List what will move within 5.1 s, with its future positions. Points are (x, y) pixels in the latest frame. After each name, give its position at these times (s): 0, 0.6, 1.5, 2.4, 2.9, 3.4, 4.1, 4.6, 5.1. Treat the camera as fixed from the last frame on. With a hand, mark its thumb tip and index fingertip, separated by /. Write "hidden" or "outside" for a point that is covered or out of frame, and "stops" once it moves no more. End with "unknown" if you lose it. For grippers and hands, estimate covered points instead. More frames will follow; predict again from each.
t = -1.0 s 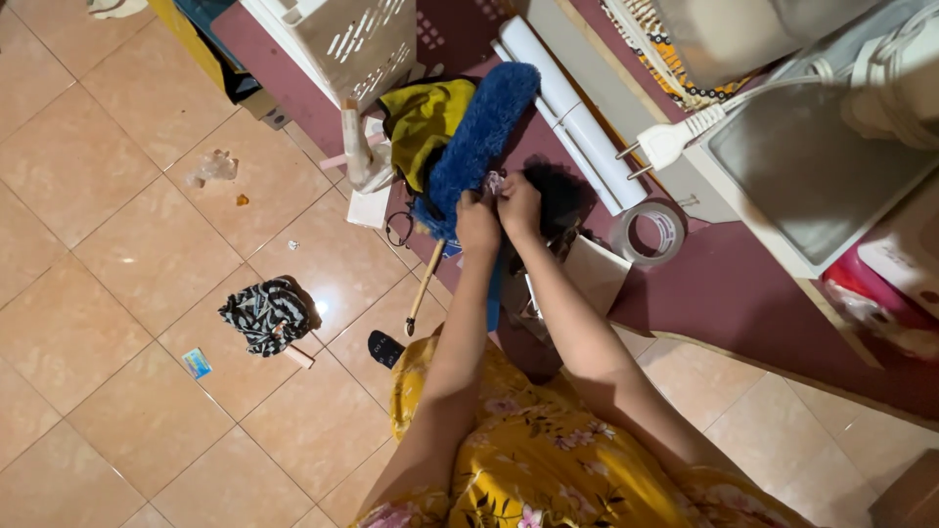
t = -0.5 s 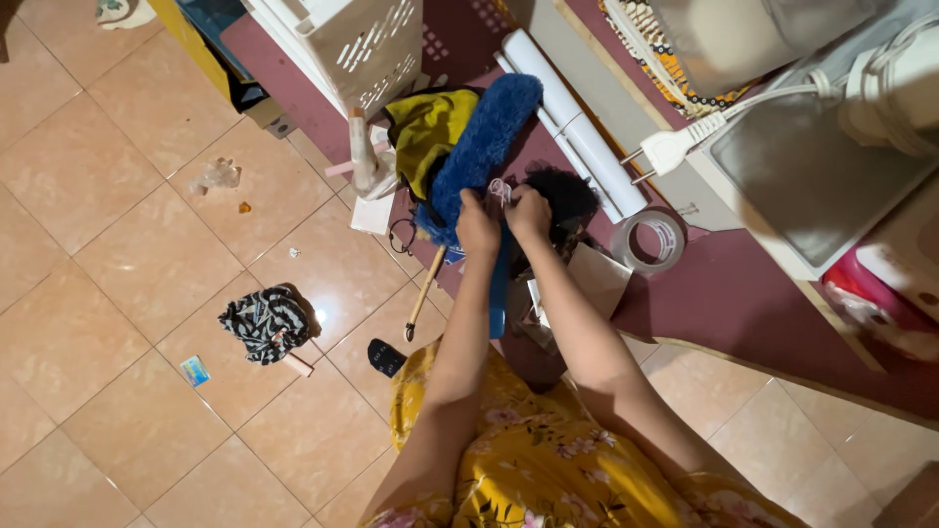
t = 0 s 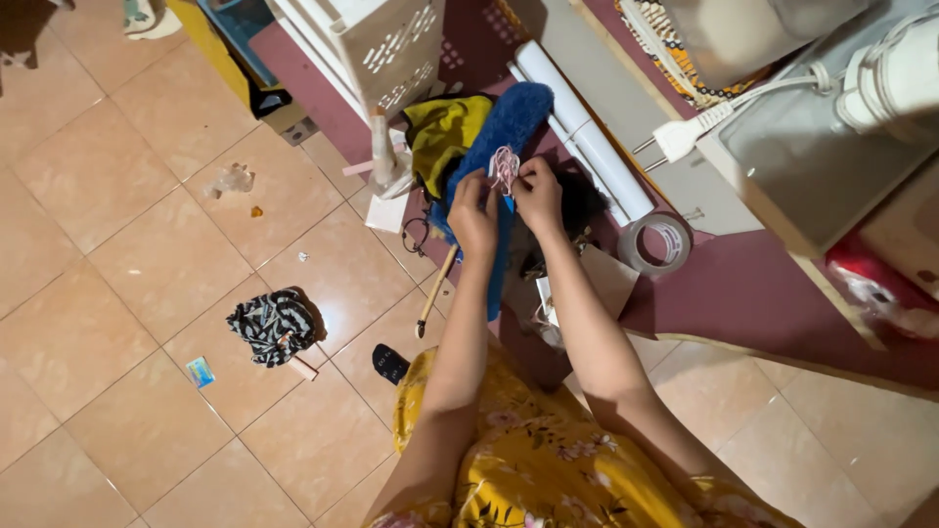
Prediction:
long blue and white case with pink cord: (499, 246) (447, 260) (388, 289) (362, 290) (352, 289) (350, 273) (362, 299) (394, 289) (432, 286)
left hand: (492, 185)/(486, 179) (415, 212)/(405, 198) (306, 255)/(301, 248) (259, 284)/(238, 260) (253, 290)/(212, 285) (260, 291)/(230, 256) (269, 300)/(263, 266) (348, 308)/(323, 256) (404, 283)/(384, 228)
right hand: (512, 177)/(521, 174) (432, 203)/(446, 198) (324, 265)/(320, 252) (280, 263)/(279, 229) (284, 287)/(275, 239) (276, 283)/(271, 237) (286, 290)/(277, 251) (325, 273)/(325, 236) (399, 250)/(399, 221)

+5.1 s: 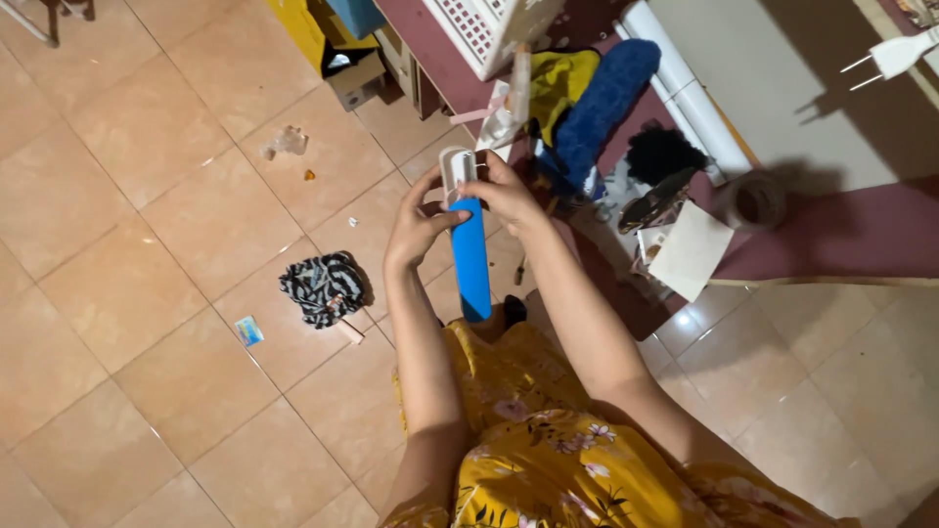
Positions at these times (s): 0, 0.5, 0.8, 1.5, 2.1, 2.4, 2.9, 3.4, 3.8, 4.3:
long blue and white case with pink cord: (468, 238) (552, 222) (550, 224) (545, 229) (565, 193) (565, 193) (565, 193) (565, 193) (586, 185) (618, 156)
thin black looped cord: (408, 146) (408, 146) (495, 182) (477, 180) (453, 177) (488, 152) (656, 111) hidden hidden hidden
left hand: (466, 217)/(447, 164) (561, 183)/(542, 152) (492, 192)/(479, 188) (474, 181)/(471, 178) (461, 173)/(447, 153) (474, 171)/(476, 173) (631, 105)/(632, 105) (568, 167)/(549, 150) (571, 175)/(555, 157) (574, 173)/(563, 166)
right hand: (459, 187)/(459, 159) (563, 151)/(561, 151) (564, 155)/(567, 149) (530, 161)/(538, 144) (473, 139)/(464, 135) (522, 117)/(516, 115) (608, 128)/(603, 125) (616, 148)/(621, 133) (601, 173)/(628, 143) (624, 170)/(656, 144)

